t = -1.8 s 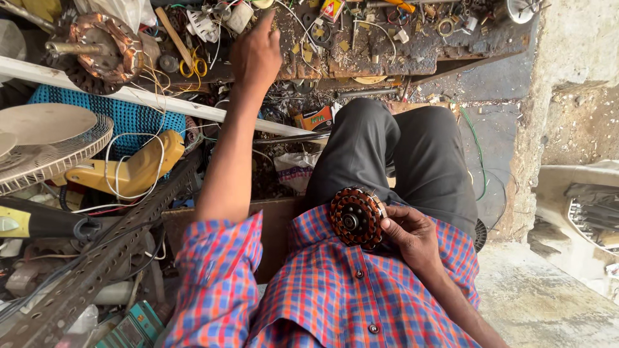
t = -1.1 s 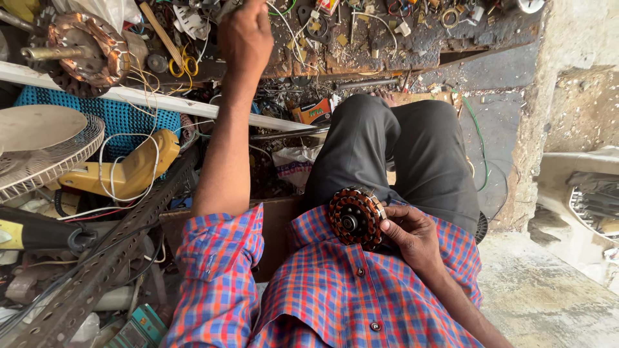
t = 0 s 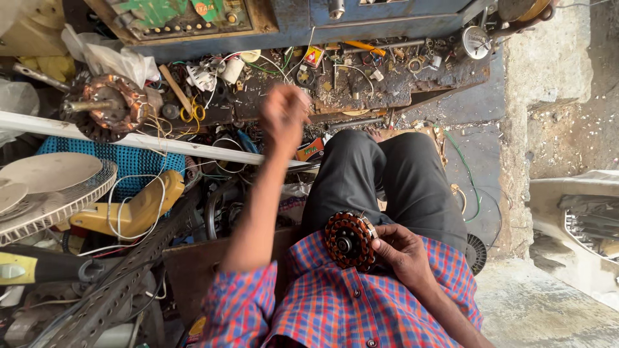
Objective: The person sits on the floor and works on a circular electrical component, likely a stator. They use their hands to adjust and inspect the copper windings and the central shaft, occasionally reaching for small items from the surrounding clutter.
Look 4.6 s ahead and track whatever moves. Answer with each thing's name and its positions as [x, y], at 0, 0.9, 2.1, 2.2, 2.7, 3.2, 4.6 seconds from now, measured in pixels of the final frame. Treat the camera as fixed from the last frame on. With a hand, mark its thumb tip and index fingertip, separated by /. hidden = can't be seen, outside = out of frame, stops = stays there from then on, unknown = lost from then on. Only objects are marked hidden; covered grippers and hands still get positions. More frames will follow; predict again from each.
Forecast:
copper-wound stator with shaft: [350, 241] [360, 242] [360, 242] [360, 242] [357, 232] [363, 221] [365, 224]
small pale scrap of sandpaper: hidden [406, 199] [406, 187] [405, 189] [392, 175] hidden hidden
left hand: [304, 94]/[301, 93] [405, 199]/[406, 193] [406, 187]/[405, 178] [407, 185]/[407, 177] [388, 173]/[391, 173] [357, 222]/[361, 221] [374, 217]/[370, 218]
right hand: [376, 240]/[371, 232] [412, 197]/[409, 190] [410, 193]/[411, 186] [410, 191]/[414, 185] [380, 232]/[382, 213] [379, 232]/[378, 218] [379, 233]/[377, 222]

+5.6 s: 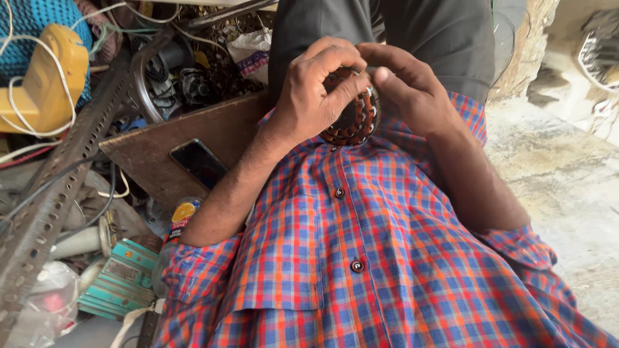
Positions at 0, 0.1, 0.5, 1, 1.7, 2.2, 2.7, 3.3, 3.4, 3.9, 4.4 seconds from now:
copper-wound stator with shaft: [349, 108] [351, 104] [354, 96] [355, 97] [358, 90] [359, 91] [356, 92] [358, 92] stops
left hand: [361, 76]/[357, 66] [357, 72]/[359, 59] [355, 84]/[369, 79] [364, 81]/[364, 55] [370, 93]/[363, 87] [360, 97]/[353, 97] [346, 95]/[339, 95] [348, 93]/[345, 92] [351, 93]/[346, 92] [368, 91]/[359, 88] [365, 92]/[358, 87]
right hand: [374, 78]/[364, 52] [374, 67]/[366, 52] [374, 64]/[369, 62] [374, 72]/[376, 67] [383, 83]/[387, 82] [378, 89]/[384, 80] [398, 66]/[397, 65] [395, 71]/[393, 67] [395, 72]/[392, 68] [385, 77]/[374, 78] [383, 76]/[375, 80]

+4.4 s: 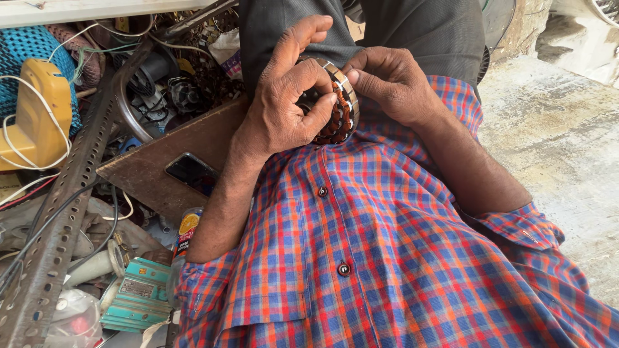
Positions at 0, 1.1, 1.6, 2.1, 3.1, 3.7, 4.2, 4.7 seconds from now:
copper-wound stator with shaft: [326, 101] [323, 105] [323, 104] [320, 114] [316, 110] [322, 108] [319, 125] [314, 132]
left hand: [332, 98]/[324, 95] [317, 96]/[326, 87] [322, 101]/[334, 97] [326, 106]/[338, 102] [329, 102]/[310, 77] [357, 142]/[297, 64] [312, 174]/[267, 113] [292, 135]/[299, 125]
right hand: [350, 78]/[344, 81] [355, 78]/[352, 62] [344, 119]/[342, 85] [337, 131]/[337, 85] [335, 130]/[318, 87] [374, 74]/[379, 33] [323, 100]/[319, 97] [355, 114]/[352, 97]

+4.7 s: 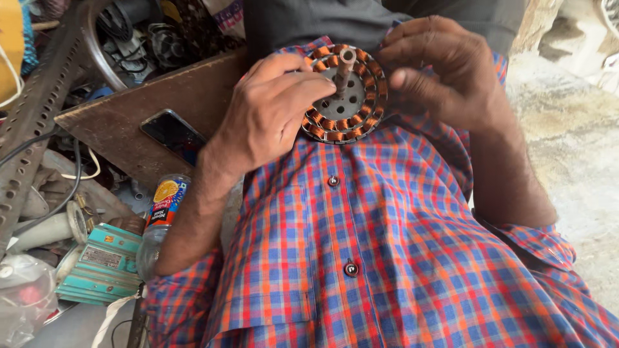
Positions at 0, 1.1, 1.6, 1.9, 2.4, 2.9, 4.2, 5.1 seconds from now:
copper-wound stator with shaft: [339, 95] [344, 94] [345, 93] [345, 89] [346, 88] [341, 92] [342, 89] [455, 58]
left hand: [312, 96]/[324, 84] [343, 120]/[355, 99] [345, 109]/[348, 102] [355, 108]/[359, 98] [335, 102]/[342, 91] [311, 127]/[321, 116] [335, 126]/[342, 110] [491, 177]/[489, 67]
right hand: [390, 78]/[388, 58] [366, 111]/[366, 101] [365, 135]/[355, 108] [360, 133]/[353, 108] [354, 129]/[345, 109] [345, 122]/[344, 113] [383, 74]/[384, 70] outside

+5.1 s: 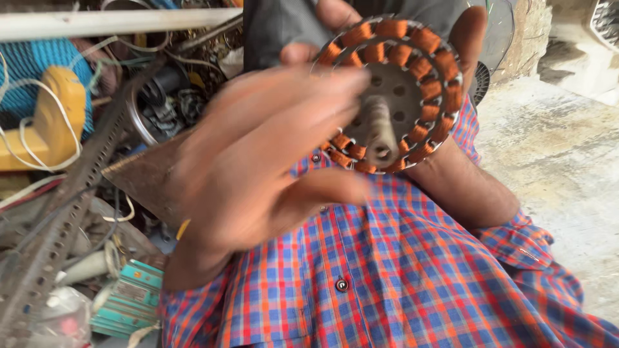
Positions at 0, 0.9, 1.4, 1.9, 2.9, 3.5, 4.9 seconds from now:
copper-wound stator with shaft: [384, 96] [366, 108] [357, 99] [363, 94] [362, 97] [359, 101] [359, 95]
left hand: [365, 185]/[341, 115] [377, 173]/[386, 158] [348, 163]/[355, 152] [342, 149]/[332, 135] [353, 149]/[376, 135] [359, 161]/[363, 158] [340, 131]/[354, 126]
right hand: outside/[324, 14] [423, 38]/[337, 63] [413, 38]/[343, 52] [421, 26]/[345, 43] [431, 40]/[347, 49] [416, 42]/[327, 59] [414, 41]/[350, 52]

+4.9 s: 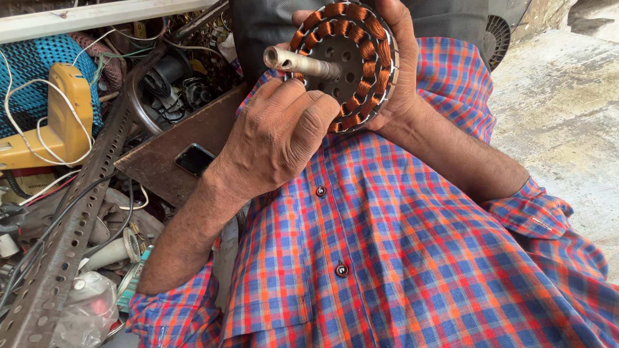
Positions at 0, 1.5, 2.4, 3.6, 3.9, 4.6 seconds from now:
copper-wound stator with shaft: [341, 69] [303, 125] [303, 113] [311, 113] [316, 109] [315, 108]
left hand: [322, 110]/[333, 102] [292, 76]/[300, 68] [325, 151]/[312, 138] [319, 152]/[310, 129] [328, 139]/[316, 136] [318, 144]/[313, 136]
right hand: outside/[325, 21] [324, 83]/[319, 64] [328, 133]/[331, 128] [336, 136]/[324, 103] [336, 126]/[333, 114] [333, 104]/[337, 96]

